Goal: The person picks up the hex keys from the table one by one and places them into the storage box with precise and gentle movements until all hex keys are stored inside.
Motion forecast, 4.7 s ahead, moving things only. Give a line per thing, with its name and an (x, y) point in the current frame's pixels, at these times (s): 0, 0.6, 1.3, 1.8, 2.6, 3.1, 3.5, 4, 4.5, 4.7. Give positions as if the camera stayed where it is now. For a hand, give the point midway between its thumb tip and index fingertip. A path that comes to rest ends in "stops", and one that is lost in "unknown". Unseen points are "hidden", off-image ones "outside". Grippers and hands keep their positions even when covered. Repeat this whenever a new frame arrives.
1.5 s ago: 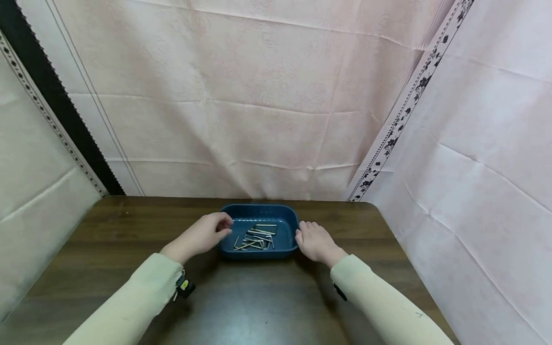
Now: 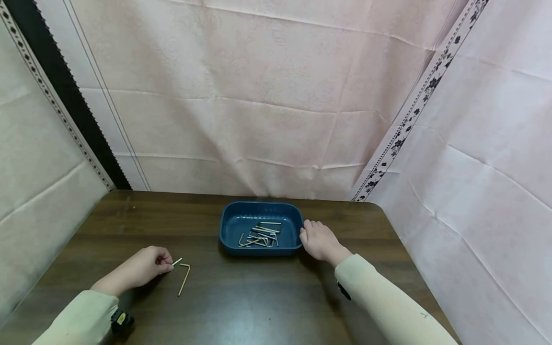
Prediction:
silver hex key: (174, 264) (174, 260) (205, 231) (241, 222) (254, 229) (252, 233) (246, 243) stops
left hand: (169, 268) (167, 265) (202, 235) (238, 225) (250, 229) (250, 232) (250, 230) (212, 242) (191, 265) (188, 271)

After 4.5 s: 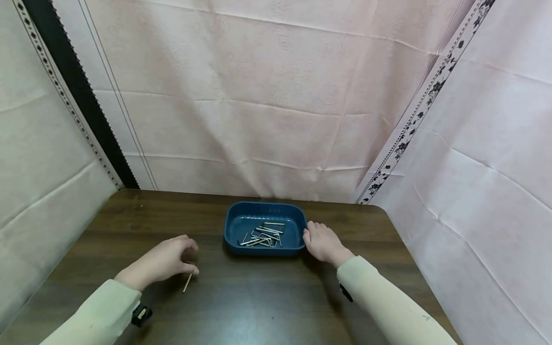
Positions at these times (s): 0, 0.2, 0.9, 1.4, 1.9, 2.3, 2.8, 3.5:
gold hex key: (189, 278) (190, 276) (190, 275) (193, 271) (194, 271) (199, 251) (230, 228) (255, 231)
left hand: (196, 262) (193, 268) (187, 277) (184, 274) (183, 274) (190, 256) (222, 232) (249, 232)

